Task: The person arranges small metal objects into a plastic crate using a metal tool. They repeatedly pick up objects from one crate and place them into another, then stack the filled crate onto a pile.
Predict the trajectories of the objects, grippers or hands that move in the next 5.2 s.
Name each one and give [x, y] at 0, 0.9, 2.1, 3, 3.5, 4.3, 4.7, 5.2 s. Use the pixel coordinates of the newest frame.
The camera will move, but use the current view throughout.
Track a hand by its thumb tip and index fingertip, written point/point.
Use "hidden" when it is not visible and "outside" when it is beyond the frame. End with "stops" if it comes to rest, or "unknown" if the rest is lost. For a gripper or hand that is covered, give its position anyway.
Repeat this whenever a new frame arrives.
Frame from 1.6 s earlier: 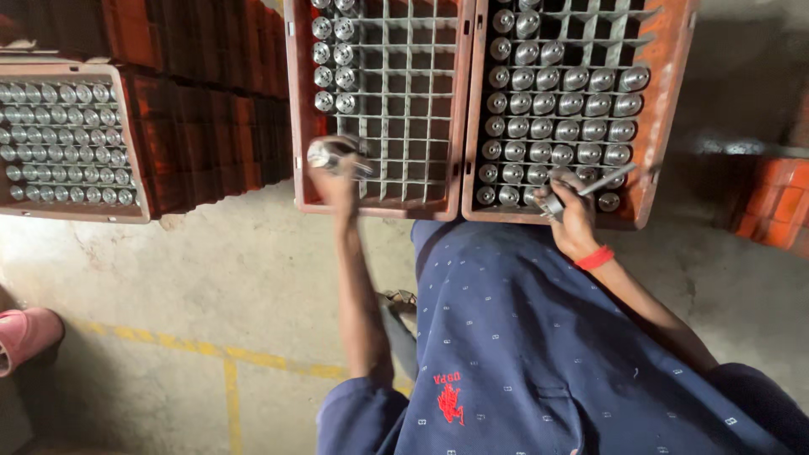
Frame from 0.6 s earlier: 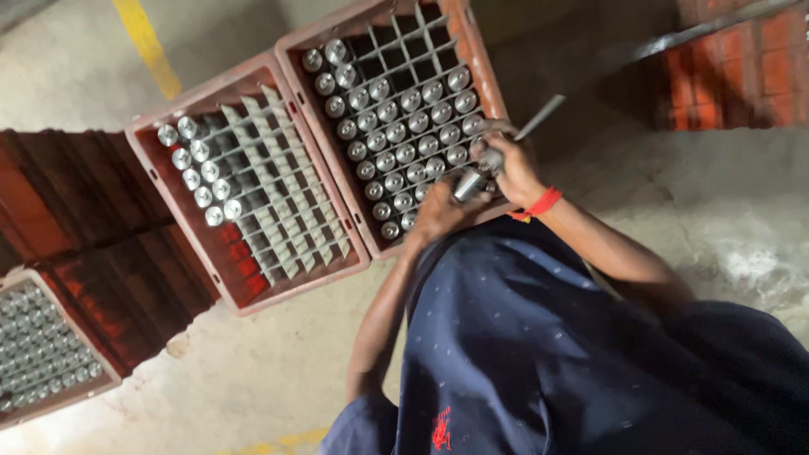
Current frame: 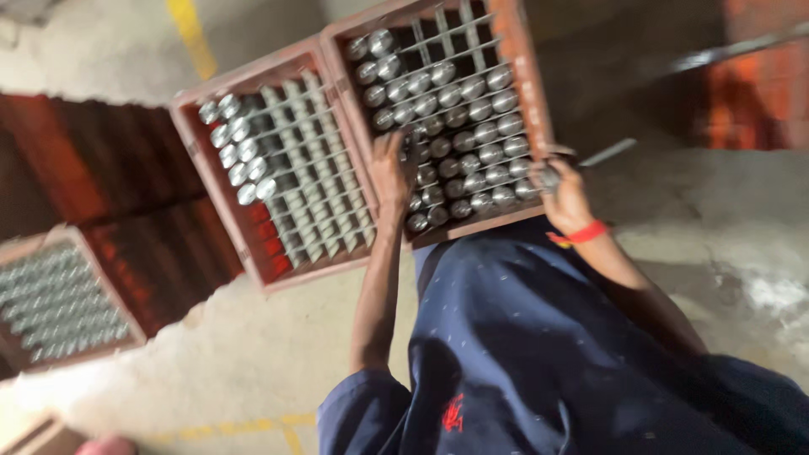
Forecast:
metal gauge tool with rod handle: [575, 167] [493, 178] [568, 167] [481, 179] [504, 172] [587, 171] [547, 174] [507, 181]
small shiny metal cylinder: [265, 188] [382, 194] [467, 62] stops
small shiny metal cylinder: [247, 195] [247, 195] [247, 195] [357, 201] [479, 207] [492, 53] stops
small shiny metal cylinder: [257, 168] [257, 168] [257, 168] [257, 168] [257, 168] [257, 168] [262, 167] [285, 212]
left hand: [409, 141]/[406, 126] [401, 198]/[396, 191] [397, 144]/[388, 125] [382, 193]/[372, 195] [494, 223]/[484, 203] [414, 139]/[407, 124] [281, 156]/[252, 152] [313, 202]/[297, 188]
right hand: [551, 154]/[546, 150] [466, 179]/[462, 172] [541, 155]/[534, 148] [455, 179]/[451, 172] [473, 178]/[467, 173] [561, 157]/[552, 156] [522, 164]/[518, 157] [480, 179]/[476, 172]

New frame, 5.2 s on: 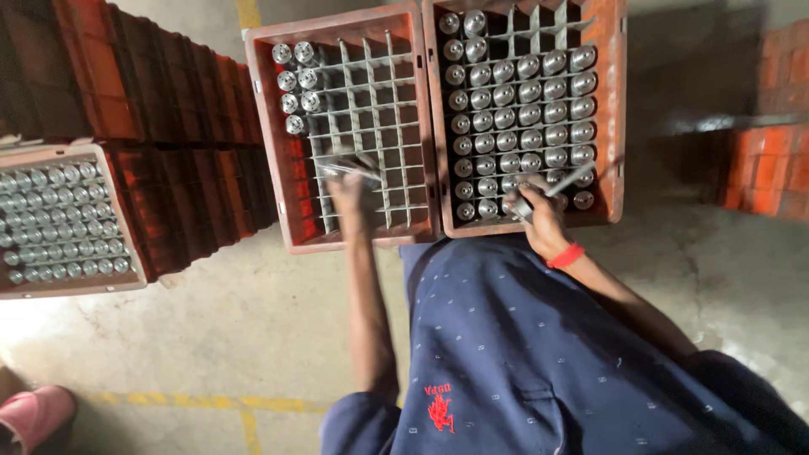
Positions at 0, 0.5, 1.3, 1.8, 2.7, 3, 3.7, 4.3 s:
metal gauge tool with rod handle: [547, 193] [540, 184] [630, 166] [616, 197] [525, 171] [538, 183] [618, 188] [580, 205]
small shiny metal cylinder: [344, 169] [509, 212] [494, 50] [502, 46] stops
small shiny metal cylinder: [295, 124] [295, 124] [295, 124] [293, 126] [480, 207] [511, 212] [502, 18] [502, 18]
left hand: [363, 169]/[348, 152] [511, 226]/[500, 200] [470, 67]/[494, 30] [304, 124]/[274, 114] [488, 214]/[476, 199] [521, 230]/[512, 213] [472, 80]/[477, 49] [323, 100]/[298, 91]
right hand: [521, 186]/[518, 178] [509, 178]/[504, 174] [605, 152]/[604, 144] [591, 181]/[591, 175] [496, 167]/[494, 160] [506, 182]/[500, 177] [595, 173]/[593, 167] [558, 194]/[557, 187]

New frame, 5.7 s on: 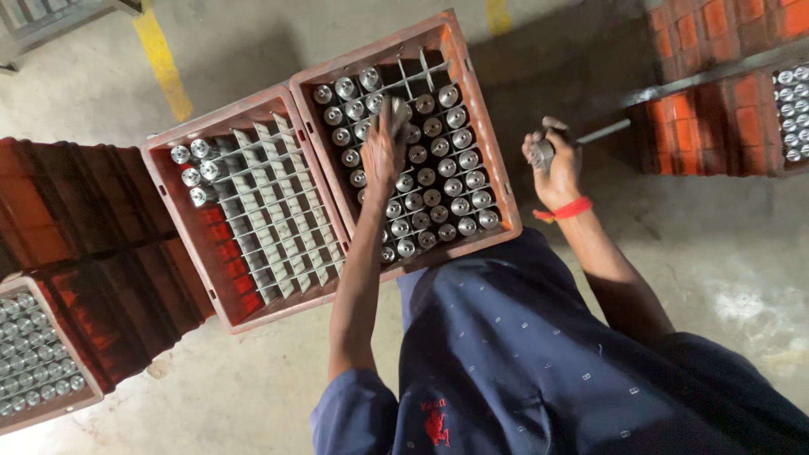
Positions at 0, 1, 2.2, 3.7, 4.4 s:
metal gauge tool with rod handle: [571, 144] [504, 212] [540, 162] [478, 217] [486, 182]
small shiny metal cylinder: [397, 114] [397, 93] stops
small shiny metal cylinder: [198, 196] [197, 202] [412, 167] [391, 70] [391, 70]
small shiny metal cylinder: [209, 169] [209, 169] [209, 169] [280, 219] [444, 222]
left hand: [411, 119]/[389, 89] [217, 197]/[195, 193] [425, 173]/[404, 162] [309, 205]/[300, 218] [462, 233]/[444, 214]
right hand: [547, 128]/[545, 121] [480, 204]/[477, 196] [515, 150]/[512, 144] [456, 215]/[453, 207] [460, 179]/[458, 173]

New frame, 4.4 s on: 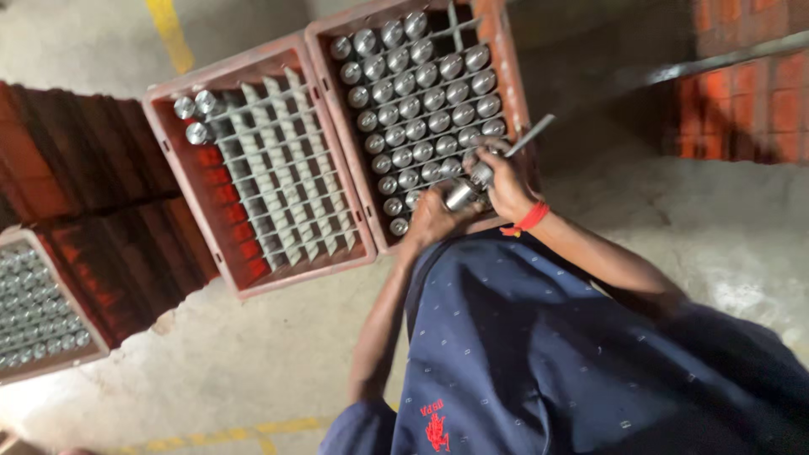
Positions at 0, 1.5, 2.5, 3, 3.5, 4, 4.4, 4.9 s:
metal gauge tool with rod handle: [506, 155] [512, 195] [590, 130] [578, 175] [547, 210] [488, 187] [469, 195] [581, 144]
small shiny metal cylinder: [460, 195] [447, 42] stops
small shiny metal cylinder: [196, 133] [234, 190] [423, 94] [442, 16] stops
small shiny metal cylinder: [205, 101] [205, 101] [205, 101] [205, 101] [211, 99] [329, 175] [448, 220] [441, 56]
left hand: [477, 207]/[459, 187] [257, 175]/[236, 176] [435, 107]/[412, 86] [352, 82]/[341, 69] [236, 78]/[192, 76] [357, 171]/[355, 181] [465, 230]/[453, 213] [454, 70]/[427, 32]
right hand: [479, 150]/[477, 144] [486, 189]/[485, 184] [563, 115]/[564, 106] [554, 158]/[552, 150] [525, 194]/[521, 187] [465, 183]/[464, 174] [441, 189]/[437, 185] [554, 129]/[556, 120]

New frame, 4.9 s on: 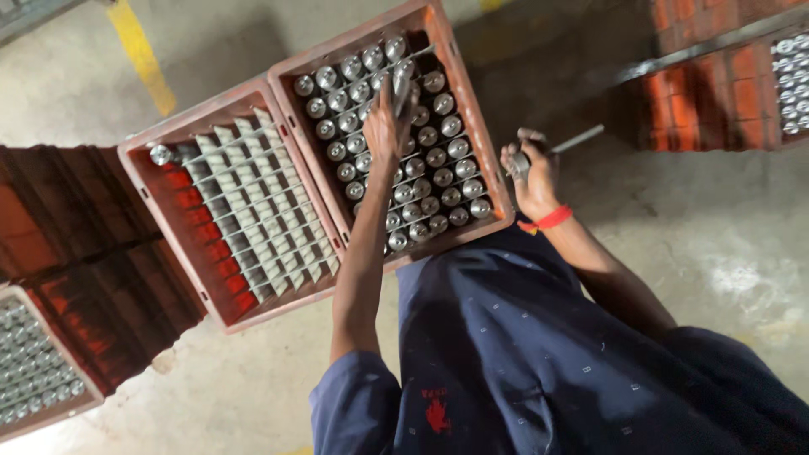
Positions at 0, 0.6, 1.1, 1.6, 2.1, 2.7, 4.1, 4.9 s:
metal gauge tool with rod handle: [549, 152] [540, 198] [525, 228] [449, 200] [477, 201] [591, 194] [411, 194] [539, 131]
red plastic crate with dividers: [389, 139] [389, 139] [389, 139] [389, 139] [389, 139] [389, 139] [381, 142] [471, 180]
small shiny metal cylinder: [402, 83] [427, 66] [427, 66] [427, 66] [427, 66] [427, 66] hidden hidden
small shiny metal cylinder: [161, 154] [161, 154] [154, 171] [408, 245] [455, 236] [416, 45] hidden hidden
left hand: [418, 94]/[388, 61] [222, 146]/[159, 143] [180, 154]/[151, 163] [423, 247]/[414, 235] [472, 245]/[463, 234] [419, 49]/[410, 10] [470, 279]/[475, 275] [373, 151]/[356, 150]
right hand: [522, 140]/[522, 132] [516, 183]/[513, 177] [503, 212]/[499, 207] [423, 200]/[419, 194] [451, 199]/[444, 197] [575, 168]/[577, 160] [373, 199]/[373, 191] [526, 161]/[534, 144]

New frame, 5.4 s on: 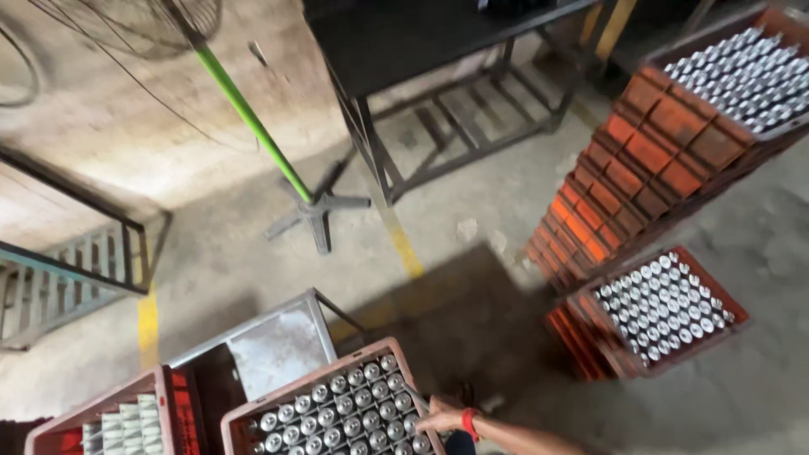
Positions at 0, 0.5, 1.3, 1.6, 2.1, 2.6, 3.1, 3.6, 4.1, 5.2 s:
metal gauge tool with rod handle: [416, 398] [431, 399] [672, 311] [717, 270] [617, 356] [558, 358] [470, 432] outside [209, 443] [381, 366]
red plastic crate with dividers: [335, 423] outside [607, 345] [660, 324] [666, 303] stops
red plastic crate with dividers: [107, 423] [107, 423] [107, 423] [107, 423] [107, 423] [107, 423] [107, 423] [107, 423] outside [306, 383]
left hand: [211, 411]/[193, 420] outside [553, 354]/[542, 358] [623, 331]/[587, 334] [570, 338]/[560, 342] outside outside outside outside outside
right hand: [403, 426]/[427, 417] [417, 422]/[438, 421] [645, 316]/[665, 316] [695, 261]/[718, 255] [606, 365]/[603, 360] [554, 363]/[561, 364] [457, 443]/[463, 433] outside outside [364, 386]/[378, 375]

